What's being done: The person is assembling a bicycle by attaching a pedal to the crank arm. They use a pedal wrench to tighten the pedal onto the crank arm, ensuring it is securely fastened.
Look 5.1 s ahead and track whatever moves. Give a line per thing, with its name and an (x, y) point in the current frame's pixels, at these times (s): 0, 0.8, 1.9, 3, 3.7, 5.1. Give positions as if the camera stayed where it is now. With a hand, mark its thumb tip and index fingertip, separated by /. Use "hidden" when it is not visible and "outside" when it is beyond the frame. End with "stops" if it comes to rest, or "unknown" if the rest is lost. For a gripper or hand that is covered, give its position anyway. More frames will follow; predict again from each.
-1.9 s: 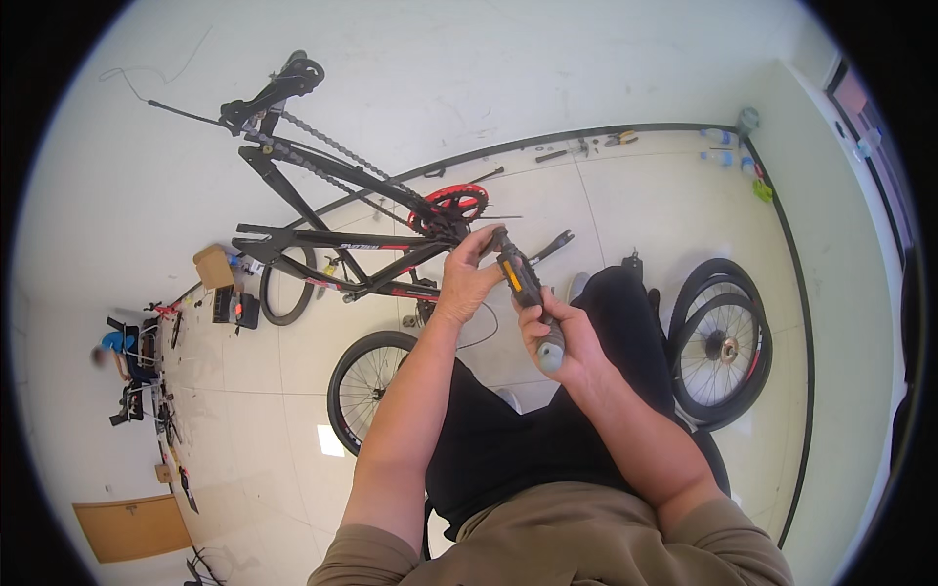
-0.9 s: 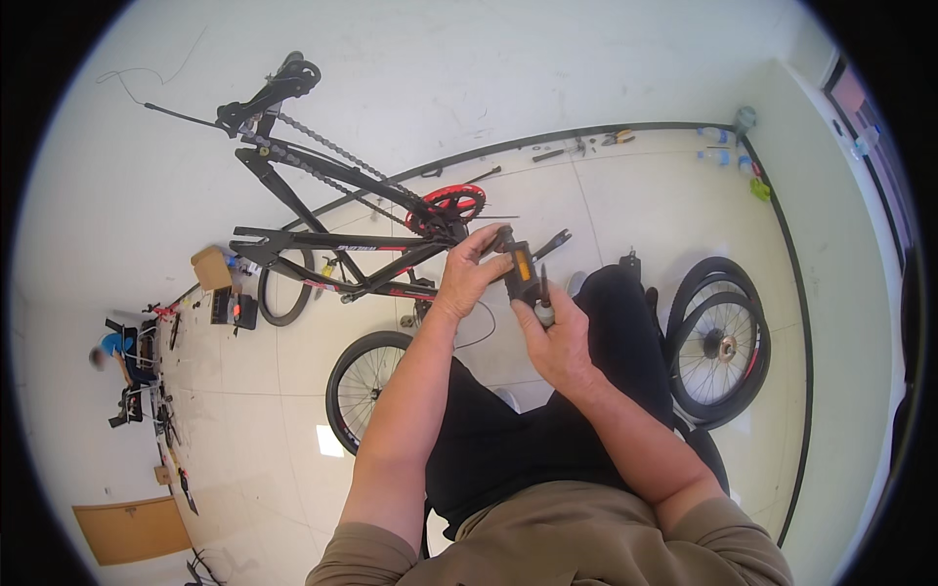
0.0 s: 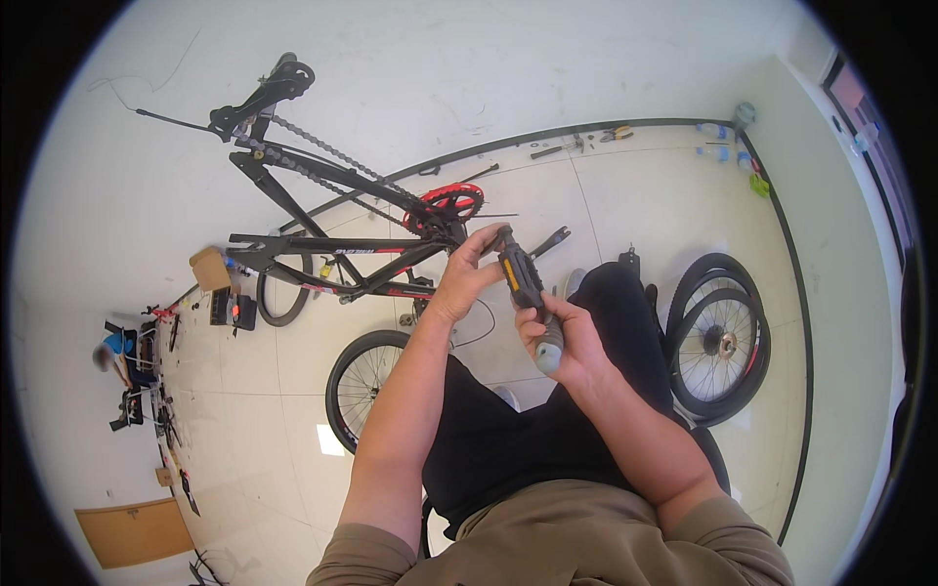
gray-handled screwdriver: (550, 340) (555, 308) (549, 340) stops
left hand: (508, 267)/(506, 227) (517, 255)/(509, 226) (512, 263)/(504, 226) (491, 256)/(504, 225) (516, 255)/(505, 221) (509, 259)/(501, 222)
right hand: (545, 291)/(526, 293) (528, 308)/(544, 283) (541, 292)/(522, 292) (539, 289)/(529, 297) (541, 293)/(534, 297) (542, 284)/(521, 284)

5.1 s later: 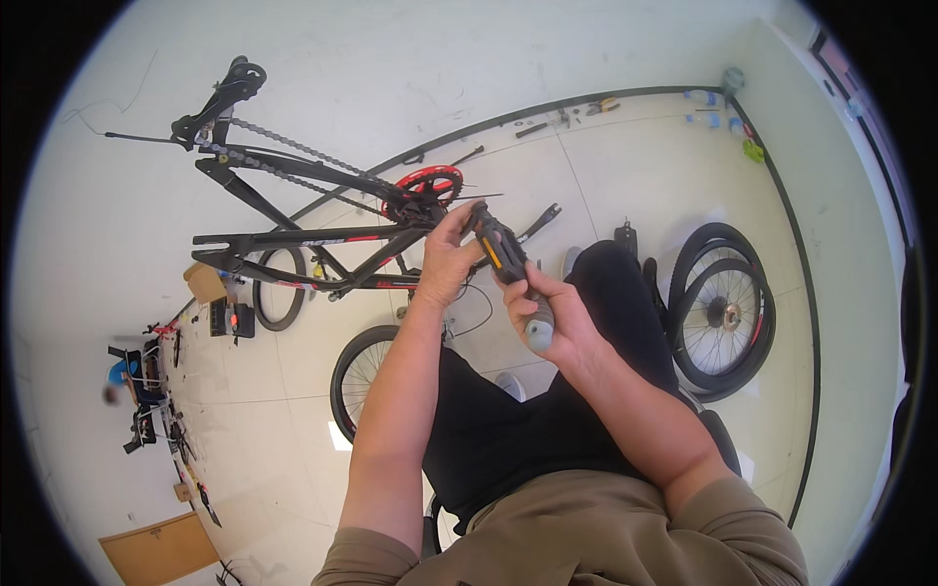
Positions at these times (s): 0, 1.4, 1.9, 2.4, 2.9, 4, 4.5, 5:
black bicycle pedal: (501, 251) (489, 260) (483, 256) (478, 258) (488, 249) (493, 253) (501, 250) (493, 257)
gray-handled screwdriver: (539, 318) (523, 321) (517, 312) (506, 295) (520, 313) (544, 291) (530, 285) (525, 318)
left hand: (495, 239)/(484, 202) (451, 217)/(464, 204) (449, 218)/(454, 207) (457, 218)/(462, 208) (455, 218)/(462, 205) (488, 231)/(475, 202) (493, 235)/(483, 202) (457, 222)/(477, 199)
right hand: (532, 263)/(510, 265) (511, 274)/(506, 275) (501, 272)/(503, 271) (476, 300)/(489, 268) (513, 259)/(508, 261) (504, 289)/(524, 263) (497, 284)/(509, 268) (516, 269)/(501, 275)

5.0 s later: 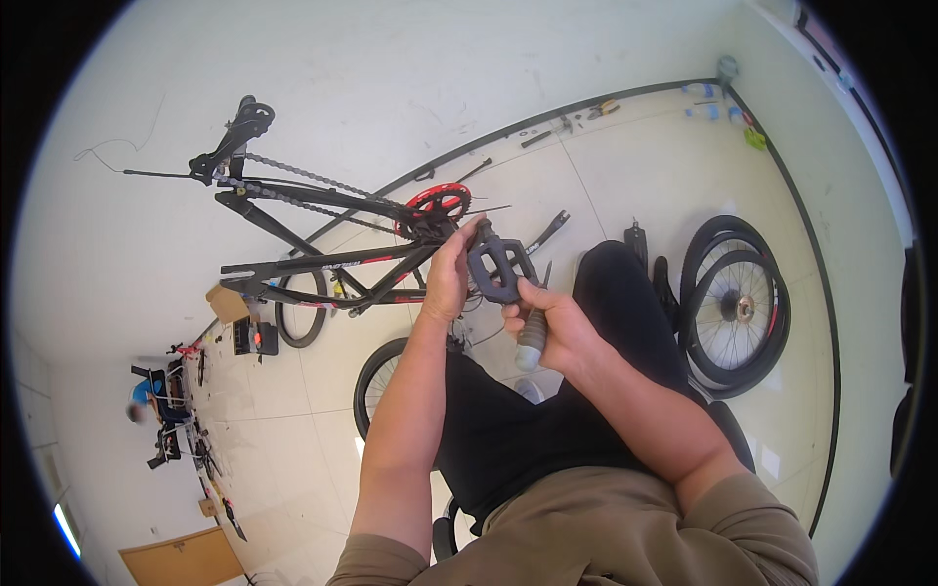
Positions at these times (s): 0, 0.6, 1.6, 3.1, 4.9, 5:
black bicycle pedal: (501, 268) (503, 269) (503, 268) (503, 270) (473, 294) (472, 294)
gray-handled screwdriver: (535, 324) (542, 325) (539, 319) (539, 311) (490, 248) (489, 249)
left hand: (465, 237)/(483, 213) (504, 248)/(489, 222) (476, 247)/(483, 217) (472, 248)/(475, 220) (450, 253)/(469, 248) (450, 254)/(470, 248)
right hand: (523, 278)/(510, 284) (532, 273)/(517, 282) (512, 289)/(519, 286) (509, 295)/(513, 287) (467, 251)/(450, 246) (467, 251)/(451, 247)

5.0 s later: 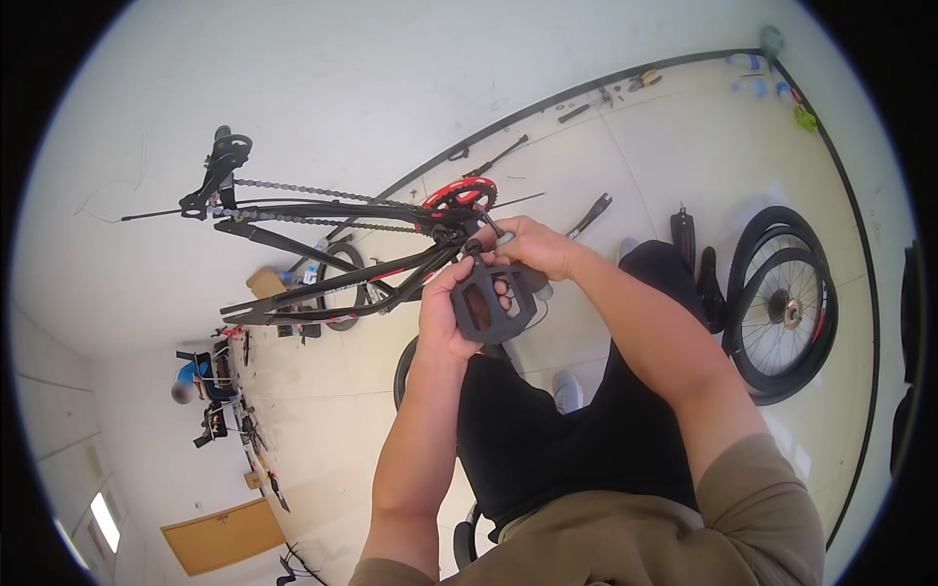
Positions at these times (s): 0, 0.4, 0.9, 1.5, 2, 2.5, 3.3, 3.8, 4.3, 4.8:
black bicycle pedal: (492, 302) (498, 305) (502, 305) (513, 301) (510, 303) (511, 302) (508, 306) (511, 304) (508, 303) (499, 309)

